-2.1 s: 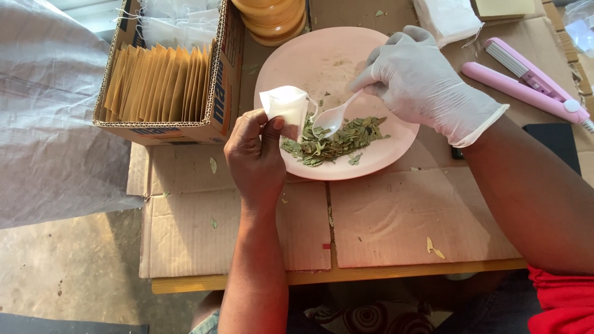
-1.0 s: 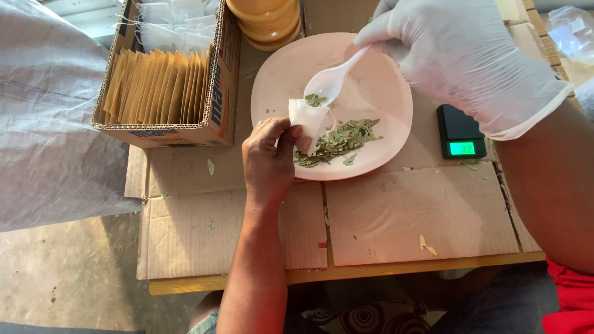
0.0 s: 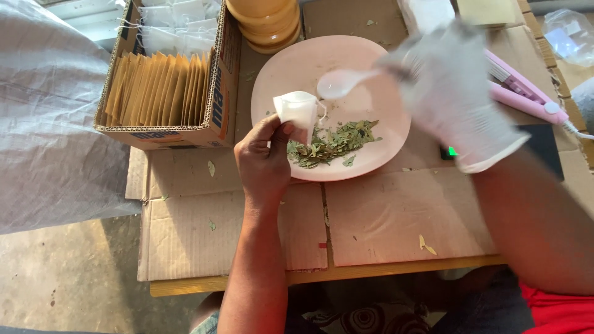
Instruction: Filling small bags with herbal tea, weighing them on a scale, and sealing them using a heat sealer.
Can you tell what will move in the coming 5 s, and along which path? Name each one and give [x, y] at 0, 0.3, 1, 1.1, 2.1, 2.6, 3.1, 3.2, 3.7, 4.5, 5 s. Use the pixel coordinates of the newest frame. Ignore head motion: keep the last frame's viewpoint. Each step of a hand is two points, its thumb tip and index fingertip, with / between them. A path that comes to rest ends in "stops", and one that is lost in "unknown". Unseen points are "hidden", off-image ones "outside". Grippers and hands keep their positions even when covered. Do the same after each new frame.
white drawstring tea bag: [297, 114] [292, 110] [349, 114] [397, 105] [475, 114] [469, 121] stops
white plastic spoon: [351, 79] [335, 124] [346, 124] stops
left hand: [287, 125]/[290, 118] [289, 124]/[291, 117] [336, 142]/[334, 128] [330, 139]/[327, 125] [323, 133]/[319, 122] stops
right hand: [386, 68]/[373, 69] [357, 122]/[354, 108] [369, 108]/[365, 97] [421, 96]/[418, 84] [503, 107]/[482, 101] [512, 101]/[502, 84] [524, 97]/[508, 86] [524, 96]/[513, 84] [526, 95]/[512, 81] [521, 98]/[510, 84] [500, 102]/[476, 88]

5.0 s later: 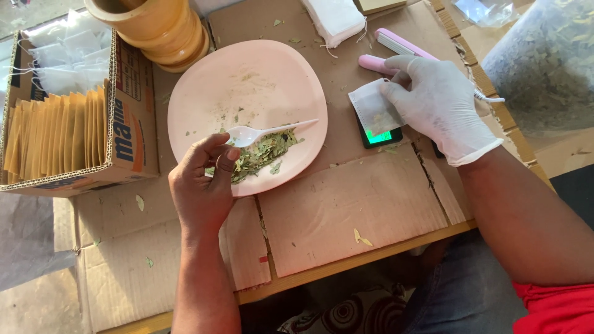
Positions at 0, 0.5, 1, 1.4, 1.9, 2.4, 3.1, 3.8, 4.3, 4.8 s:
white drawstring tea bag: [376, 108] [374, 106] [232, 129] [203, 141] [201, 139] [221, 144] [220, 138] [226, 129] stops
white plastic spoon: [265, 132] [265, 132] [258, 133] [252, 135] [264, 101] [246, 106] [252, 115] [255, 115] [257, 117] [257, 119]
left hand: [233, 151]/[228, 142] [238, 150]/[232, 138] [234, 156]/[205, 122] [189, 144]/[188, 144] [179, 143]/[187, 145] [198, 148]/[209, 143] [214, 162]/[190, 120] [212, 151]/[196, 122] stops
right hand: [394, 85]/[374, 75] [402, 87]/[372, 84] [240, 119]/[233, 94] [260, 135]/[258, 125] [279, 100]/[285, 101] [287, 89]/[264, 103] [280, 108]/[252, 113] [258, 112]/[249, 111] [260, 116]/[250, 115] [254, 119]/[246, 117]

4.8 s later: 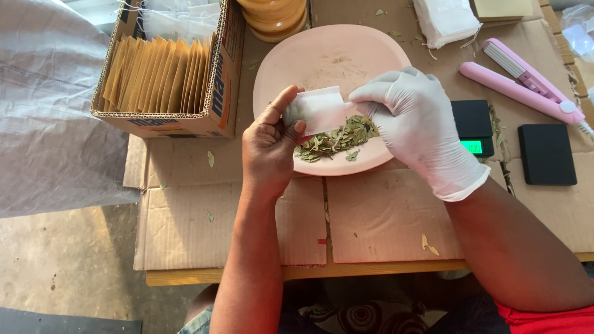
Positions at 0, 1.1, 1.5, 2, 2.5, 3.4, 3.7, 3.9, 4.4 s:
white drawstring tea bag: [316, 110] [289, 93] [277, 94] [319, 99] [325, 109] [366, 81] [462, 80] [487, 106] [491, 111]
white plastic spoon: [345, 104] [358, 85] [349, 110] stops
left hand: [303, 123]/[296, 91] [275, 112]/[258, 84] [268, 113]/[246, 82] [298, 115]/[291, 101] [310, 117]/[310, 108] [316, 119]/[320, 118] [324, 122]/[326, 120] stops
right hand: [359, 101]/[352, 98] [384, 85]/[377, 79] [367, 107]/[361, 105] [337, 100]/[337, 99] [327, 108]/[329, 112] [396, 81]/[396, 67] [489, 64]/[493, 57] [509, 94]/[511, 107] [521, 95]/[523, 118]

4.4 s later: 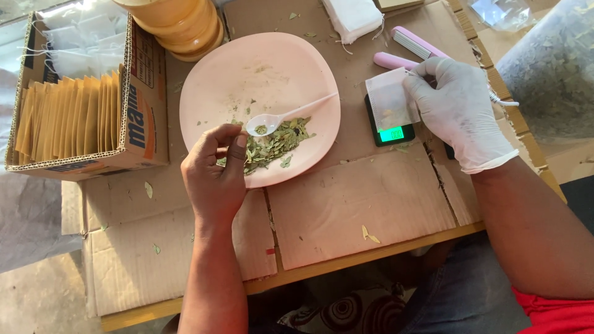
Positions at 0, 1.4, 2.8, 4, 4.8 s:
white drawstring tea bag: [391, 99] [389, 105] [389, 105] [377, 127] [350, 171]
right hand: [413, 81]/[416, 102] [458, 54]/[451, 55] [449, 57]/[440, 56] [404, 99]/[385, 105] [361, 154]/[365, 168]

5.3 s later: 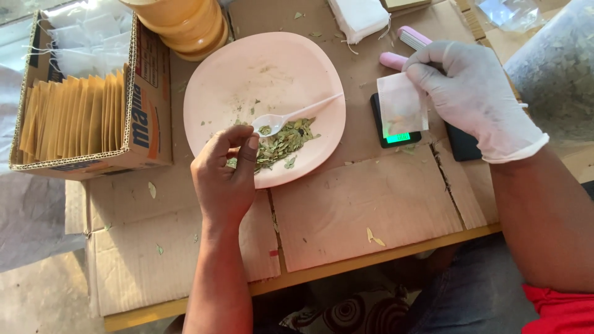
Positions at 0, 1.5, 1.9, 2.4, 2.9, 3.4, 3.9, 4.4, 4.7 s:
white drawstring tea bag: [402, 104] [395, 105] [395, 105] [395, 105] [395, 105] [396, 106] [396, 106] [302, 141] [239, 132]
left hand: [252, 139]/[252, 132] [253, 138]/[253, 131] [253, 138]/[253, 131] [253, 138]/[254, 131] [254, 139]/[254, 131] [254, 139]/[254, 132] [252, 138]/[252, 131] [293, 164]/[279, 126] [233, 139]/[230, 137]
right hand: [411, 69]/[409, 85] [436, 47]/[427, 39] [436, 47]/[426, 40] [434, 48]/[424, 41] [434, 47]/[424, 42] [400, 75]/[381, 61] [407, 68]/[390, 76] [316, 113]/[309, 118] [267, 94]/[261, 93]

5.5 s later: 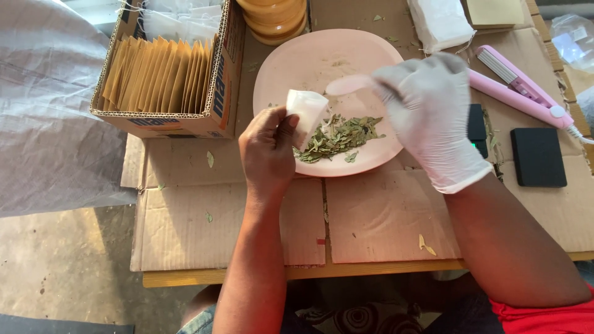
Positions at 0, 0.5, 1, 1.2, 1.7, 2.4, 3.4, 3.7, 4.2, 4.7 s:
white drawstring tea bag: [304, 116] [322, 125] [322, 117] [327, 111] [331, 112] [330, 108] [326, 108] [324, 113] [305, 99] [286, 91]
white plastic spoon: [362, 82] [352, 101] [354, 103] [358, 102] [359, 104] [360, 104] [359, 104] [357, 110] [366, 93] [363, 110]
left hand: [292, 116]/[295, 118] [308, 123]/[313, 121] [298, 144]/[305, 95] [309, 134]/[299, 96] [311, 131]/[310, 102] [310, 128]/[308, 98] [307, 123]/[301, 95] [309, 124]/[302, 95] [287, 118]/[275, 90] [272, 116]/[251, 87]
right hand: [369, 81]/[375, 84] [377, 84]/[371, 98] [362, 103]/[369, 103] [364, 99]/[369, 98] [365, 107]/[364, 105] [369, 110]/[362, 101] [367, 108]/[362, 99] [360, 113]/[356, 106] [381, 95]/[375, 86] [370, 107]/[368, 110]

